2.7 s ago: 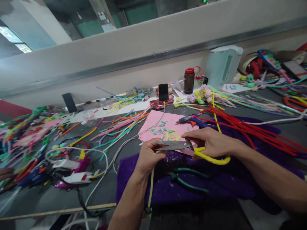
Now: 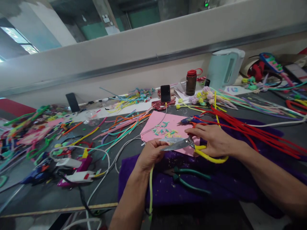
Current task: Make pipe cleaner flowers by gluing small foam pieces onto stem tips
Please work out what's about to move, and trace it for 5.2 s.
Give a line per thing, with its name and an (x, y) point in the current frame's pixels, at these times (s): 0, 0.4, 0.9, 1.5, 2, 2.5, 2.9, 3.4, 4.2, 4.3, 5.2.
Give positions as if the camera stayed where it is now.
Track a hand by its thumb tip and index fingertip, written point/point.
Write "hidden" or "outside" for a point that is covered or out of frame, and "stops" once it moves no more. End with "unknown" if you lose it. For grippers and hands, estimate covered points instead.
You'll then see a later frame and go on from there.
scissors with yellow and red handles: (192, 144) (192, 146) (193, 148) (195, 138) (183, 145) (180, 145) (180, 145) (180, 145) (180, 145) (180, 145) (191, 133)
pale yellow pipe cleaner flower: (152, 175) (151, 175) (150, 175) (154, 172) (166, 170) (167, 170) (169, 171) (169, 171) (171, 171) (172, 171) (162, 174)
left hand: (171, 146)/(169, 148) (173, 147)/(170, 149) (173, 149)/(167, 152) (164, 140)/(162, 142) (165, 138)/(165, 136) (164, 139)/(165, 139) (165, 139)/(166, 138) (165, 139)/(166, 138) (165, 140)/(166, 140) (165, 139)/(166, 139) (160, 138)/(165, 141)
right hand: (194, 151)/(185, 133) (195, 153)/(186, 136) (196, 156)/(187, 137) (191, 148)/(186, 128) (182, 152)/(181, 133) (179, 152)/(177, 134) (179, 153)/(177, 134) (180, 153)/(177, 135) (180, 154)/(177, 133) (180, 153)/(177, 134) (185, 142)/(183, 130)

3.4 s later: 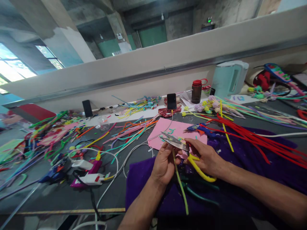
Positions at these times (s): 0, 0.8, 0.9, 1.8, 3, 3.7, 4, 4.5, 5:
scissors with yellow and red handles: (188, 151) (188, 151) (188, 151) (198, 140) (199, 143) (199, 141) (199, 140) (198, 138) (191, 154)
pale yellow pipe cleaner flower: (178, 176) (180, 176) (180, 176) (171, 178) (183, 171) (183, 171) (184, 171) (178, 168) (171, 169)
left hand: (174, 144)/(175, 144) (174, 145)/(175, 145) (174, 145)/(175, 144) (169, 143)/(174, 147) (192, 154)/(189, 154) (191, 152)/(191, 155) (191, 152)/(193, 156) (186, 149)/(183, 151) (173, 144)/(173, 141)
right hand: (187, 160)/(185, 141) (188, 160)/(185, 140) (188, 160)/(185, 140) (193, 149)/(190, 137) (193, 156)/(188, 140) (194, 155)/(187, 139) (194, 153)/(187, 138) (194, 149)/(188, 138) (190, 166)/(185, 143)

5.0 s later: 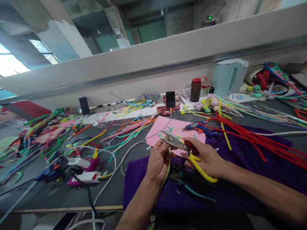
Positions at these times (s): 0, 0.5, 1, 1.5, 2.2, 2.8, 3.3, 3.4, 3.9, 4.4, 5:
scissors with yellow and red handles: (189, 152) (188, 151) (188, 150) (188, 150) (198, 158) (200, 151) stops
pale yellow pipe cleaner flower: (169, 167) (171, 166) (171, 165) (170, 165) (154, 159) (172, 138) (181, 144) (183, 145) (189, 149) (188, 150) (164, 164)
left hand: (171, 142)/(171, 140) (172, 143)/(172, 141) (173, 144)/(173, 142) (172, 144)/(171, 143) (160, 137)/(160, 138) (174, 140)/(173, 139) (181, 148)/(179, 147) (184, 150)/(182, 149) (189, 151)/(187, 151) (189, 153)/(189, 155) (172, 140)/(173, 144)
right hand: (188, 164)/(183, 141) (187, 160)/(185, 139) (188, 157)/(186, 140) (188, 156)/(185, 143) (206, 160)/(195, 150) (209, 154)/(198, 146) (203, 149)/(198, 145) (198, 148)/(192, 140) (191, 153)/(188, 147) (191, 151)/(189, 151) (195, 146)/(190, 144)

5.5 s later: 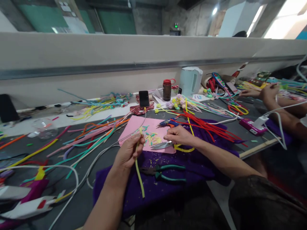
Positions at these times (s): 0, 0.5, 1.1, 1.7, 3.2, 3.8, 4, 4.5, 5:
pale yellow pipe cleaner flower: (137, 164) (136, 165) (136, 164) (135, 162) (134, 161) (133, 165) (134, 167) (126, 171) (126, 167)
bundle of red and pastel pipe cleaners: (209, 127) (209, 127) (209, 127) (203, 122) (210, 100) (201, 75) (193, 61) (118, 101) (111, 142)
left hand: (142, 135)/(144, 137) (142, 136)/(143, 137) (143, 136)/(144, 138) (142, 135)/(143, 138) (141, 135)/(142, 137) (139, 136)/(141, 139) (140, 136)/(142, 139) (132, 143)/(136, 146) (130, 138)/(134, 140)
right hand: (165, 138)/(171, 141) (165, 126)/(165, 128) (168, 134)/(167, 136) (198, 129)/(197, 118) (202, 102)/(204, 100) (199, 78)/(201, 77) (192, 61)/(195, 59) (109, 102)/(122, 104) (139, 110)/(140, 108)

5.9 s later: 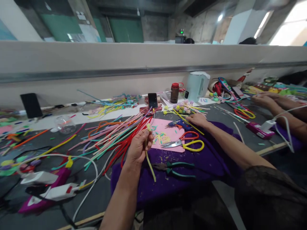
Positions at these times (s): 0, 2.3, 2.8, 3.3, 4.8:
pale yellow pipe cleaner flower: (147, 155) (140, 165) (140, 159) (147, 166) (167, 160)
bright yellow pipe cleaner: (190, 123) (103, 154) (104, 148) stops
left hand: (149, 132)/(151, 133) (147, 138)/(151, 141) (144, 134)/(148, 136) (159, 138)/(159, 142) (168, 139)/(164, 142)
right hand: (186, 119)/(189, 122) (128, 139)/(128, 138) (127, 128)/(124, 128) (166, 132)/(161, 131) (170, 137)/(168, 138)

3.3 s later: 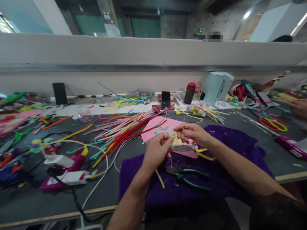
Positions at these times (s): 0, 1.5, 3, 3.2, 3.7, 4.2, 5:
pale yellow pipe cleaner flower: (159, 167) (180, 164) (183, 165) (183, 164) (184, 165) (181, 164) (180, 163)
left hand: (175, 139)/(173, 142) (182, 141)/(177, 144) (180, 140)/(177, 143) (180, 140)/(177, 143) (181, 141)/(178, 145) (181, 140)/(180, 149) (179, 138)/(175, 140)
right hand: (182, 133)/(175, 131) (184, 139)/(181, 139) (183, 139)/(184, 142) (183, 138)/(183, 141) (182, 139)/(183, 140) (183, 140)/(182, 140) (182, 136)/(180, 137)

